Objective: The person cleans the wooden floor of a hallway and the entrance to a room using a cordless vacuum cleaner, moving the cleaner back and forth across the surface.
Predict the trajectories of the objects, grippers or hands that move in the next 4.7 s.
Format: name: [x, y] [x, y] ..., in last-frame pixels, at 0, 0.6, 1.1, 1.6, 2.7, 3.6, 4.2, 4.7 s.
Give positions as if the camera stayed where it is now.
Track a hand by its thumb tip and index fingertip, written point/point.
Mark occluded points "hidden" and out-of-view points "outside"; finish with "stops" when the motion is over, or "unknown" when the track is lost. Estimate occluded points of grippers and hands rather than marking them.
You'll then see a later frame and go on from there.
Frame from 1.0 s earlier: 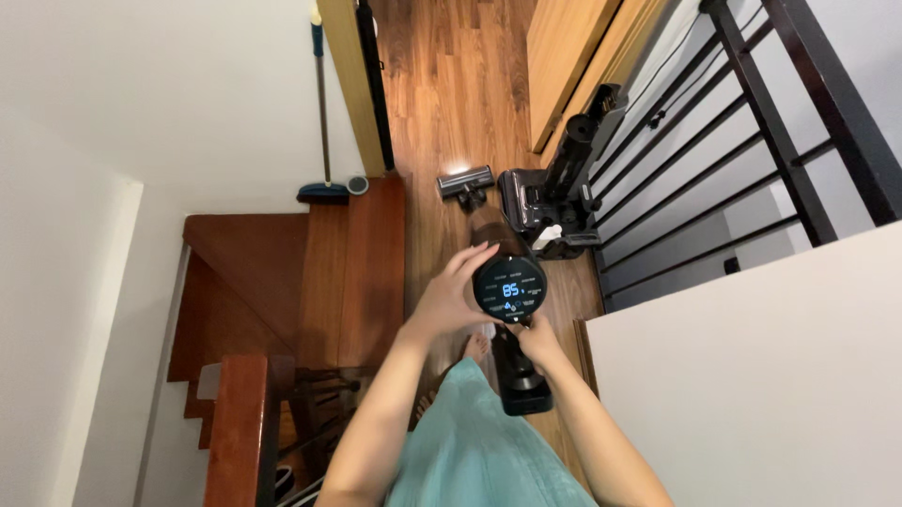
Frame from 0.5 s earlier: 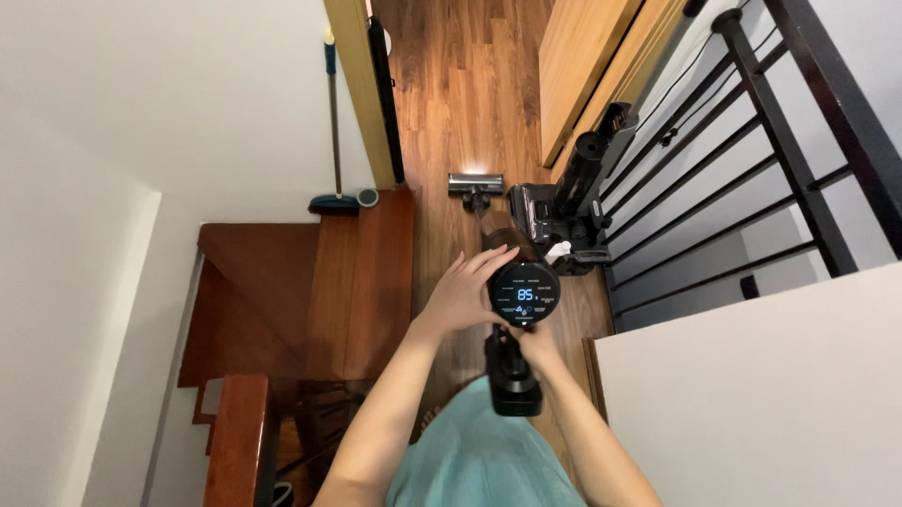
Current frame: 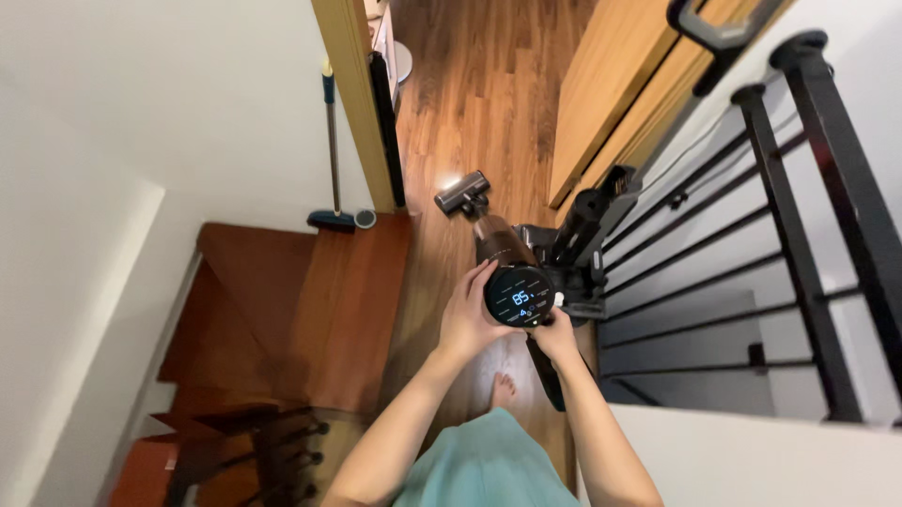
cordless stick vacuum cleaner: [506, 261] [522, 207] [515, 192] [500, 180] [495, 161] [483, 161] [468, 157] [465, 154]
left hand: [521, 332]/[492, 262] [564, 260]/[515, 213] [562, 234]/[508, 199] [546, 220]/[493, 191] [536, 198]/[487, 161] [530, 197]/[478, 172] [512, 189]/[455, 175] [505, 186]/[451, 166]
right hand: [524, 326]/[529, 313] [556, 254]/[559, 242] [550, 231]/[550, 220] [537, 217]/[534, 195] [527, 207]/[529, 190] [521, 198]/[520, 183] [510, 188]/[497, 158] [504, 189]/[494, 161]

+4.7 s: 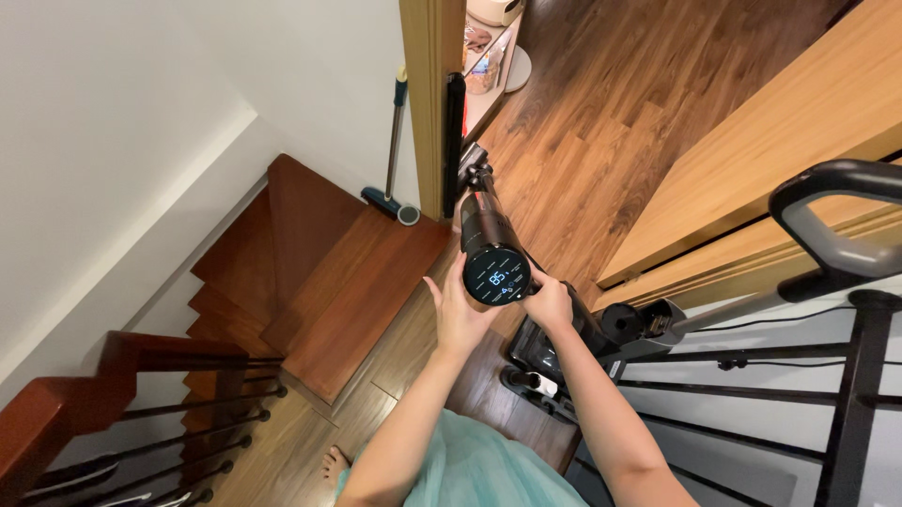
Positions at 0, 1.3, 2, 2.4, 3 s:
cordless stick vacuum cleaner: [489, 241] [477, 321] [453, 361] [481, 304] [513, 244]
left hand: [509, 300]/[460, 253] [466, 407]/[436, 338] [403, 440]/[415, 366] [440, 369]/[453, 299] [515, 307]/[488, 248]
right hand: [516, 292]/[522, 257] [488, 389]/[504, 362] [436, 417]/[449, 416] [463, 359]/[474, 355] [524, 309]/[532, 294]

